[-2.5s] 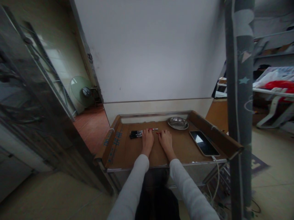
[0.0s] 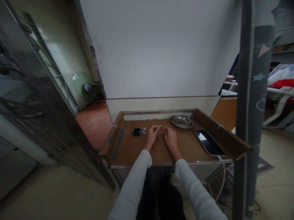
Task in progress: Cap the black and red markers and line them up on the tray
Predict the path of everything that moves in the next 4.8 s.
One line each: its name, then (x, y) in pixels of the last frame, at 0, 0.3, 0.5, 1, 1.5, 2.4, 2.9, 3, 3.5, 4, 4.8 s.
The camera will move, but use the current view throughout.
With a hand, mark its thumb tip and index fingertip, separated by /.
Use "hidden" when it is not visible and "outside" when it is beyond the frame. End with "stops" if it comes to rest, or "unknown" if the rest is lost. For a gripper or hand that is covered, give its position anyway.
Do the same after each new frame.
red-capped marker: (157, 127) (157, 127) (156, 127) (159, 133) (157, 132) (138, 137) (138, 137) (138, 137) (139, 137) (156, 128) (159, 128)
left hand: (159, 128)/(160, 127) (160, 129)/(160, 129) (159, 129)/(161, 129) (161, 134)/(159, 134) (156, 134)/(157, 134) (153, 139)/(156, 139) (153, 140)/(156, 140) (151, 138)/(153, 137) (139, 140)/(138, 138) (154, 127)/(156, 128) (158, 127)/(158, 127)
right hand: (166, 130)/(164, 130) (164, 130)/(162, 130) (164, 131)/(162, 131) (169, 136)/(168, 136) (161, 137)/(158, 130) (164, 137)/(162, 137) (164, 137)/(162, 137) (164, 137)/(162, 137) (163, 132)/(161, 131) (162, 125)/(159, 126) (161, 128)/(160, 126)

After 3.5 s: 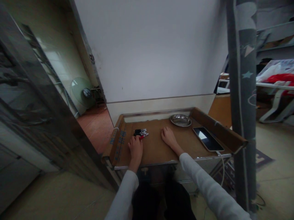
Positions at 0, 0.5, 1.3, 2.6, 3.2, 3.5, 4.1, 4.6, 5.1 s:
red-capped marker: (140, 138) (156, 128) (159, 128) (155, 129) stops
black-capped marker: (142, 135) (142, 135) (142, 135) (142, 135) (142, 135) (142, 135) (142, 135) (155, 133) (156, 129)
left hand: (140, 141)/(139, 139) (154, 127)/(156, 128) (158, 127)/(158, 127) (152, 129)/(153, 130) (156, 132)/(156, 131) (153, 130)/(152, 130) (143, 137)/(142, 136) (155, 136)/(157, 135) (155, 131)/(157, 128)
right hand: (163, 132)/(161, 131) (161, 125)/(159, 126) (161, 127)/(159, 126) (159, 133)/(156, 132) (159, 131)/(157, 132) (160, 129)/(158, 131) (163, 131)/(160, 132) (159, 130)/(157, 131) (162, 130)/(161, 129)

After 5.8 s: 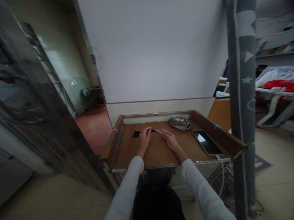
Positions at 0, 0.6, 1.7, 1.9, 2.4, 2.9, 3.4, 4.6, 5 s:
black-capped marker: (136, 136) (136, 136) (136, 136) (136, 136) (138, 136) (141, 136) (156, 137) (156, 133) (155, 133)
left hand: (150, 131)/(151, 129) (152, 135)/(155, 133) (152, 135)/(153, 134) (152, 134)/(152, 134) (140, 136)/(140, 134) (140, 137)/(140, 137) (158, 138)/(158, 135) (155, 135)/(155, 132) (151, 133)/(151, 130)

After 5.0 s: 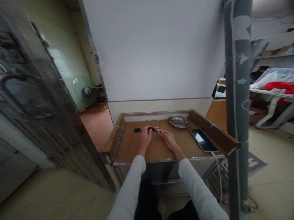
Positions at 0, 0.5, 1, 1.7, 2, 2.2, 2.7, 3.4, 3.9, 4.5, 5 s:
black-capped marker: (139, 131) (139, 131) (139, 131) (139, 131) (139, 131) (139, 131) (139, 131) (139, 132) (149, 133) (154, 131) (152, 132)
left hand: (150, 130)/(150, 127) (150, 130)/(150, 128) (152, 134)/(152, 132) (155, 136)/(155, 134) (153, 135)/(153, 134) (151, 134)/(152, 133) (145, 132)/(147, 132) (139, 135)/(139, 134) (150, 134)/(150, 133) (152, 134)/(154, 129) (149, 133)/(151, 131)
right hand: (161, 131)/(160, 130) (163, 131)/(163, 129) (160, 132)/(160, 132) (159, 134)/(158, 134) (159, 135)/(157, 135) (159, 134)/(156, 133) (160, 133)/(158, 133) (161, 133)/(158, 133) (161, 131)/(158, 132) stops

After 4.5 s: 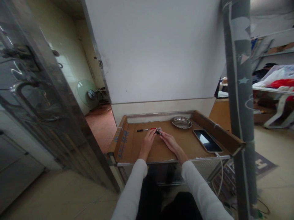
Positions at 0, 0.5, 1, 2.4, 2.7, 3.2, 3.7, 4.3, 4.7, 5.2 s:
black-capped marker: (142, 130) (142, 130) (142, 130) (142, 130) (142, 130) (142, 130) (143, 131) (159, 134) stops
left hand: (155, 135)/(157, 130) (152, 133)/(154, 131) (154, 136)/(155, 135) (156, 137)/(157, 138) (155, 136)/(156, 136) (146, 133)/(146, 131) (143, 133)/(143, 132) (159, 136)/(159, 135) (159, 136)/(158, 132) (153, 132)/(153, 130)
right hand: (162, 134)/(160, 132) (163, 134)/(162, 131) (166, 133)/(167, 131) (162, 137)/(162, 138) (160, 136)/(161, 136) (161, 136)/(161, 136) (164, 135)/(163, 136) (165, 131)/(162, 132) stops

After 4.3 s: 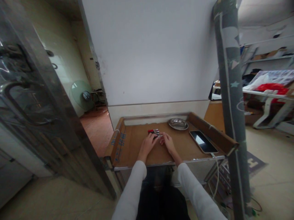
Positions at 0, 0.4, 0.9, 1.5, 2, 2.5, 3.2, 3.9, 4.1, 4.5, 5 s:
left hand: (157, 138)/(157, 136) (157, 138)/(155, 134) (151, 134)/(151, 132) (152, 135)/(152, 134) (153, 141)/(153, 140) (152, 141)/(154, 140) (151, 139)/(153, 139) (140, 138)/(141, 137) (140, 138)/(142, 137) (142, 138)/(144, 137) (151, 141)/(153, 141)
right hand: (163, 133)/(159, 134) (162, 137)/(158, 135) (162, 136)/(160, 135) (163, 135)/(164, 133) (160, 137)/(161, 137) (159, 141)/(158, 139) (162, 137)/(161, 138) (167, 138)/(166, 137) (167, 138)/(166, 138) (166, 138)/(165, 137) (161, 140)/(160, 140)

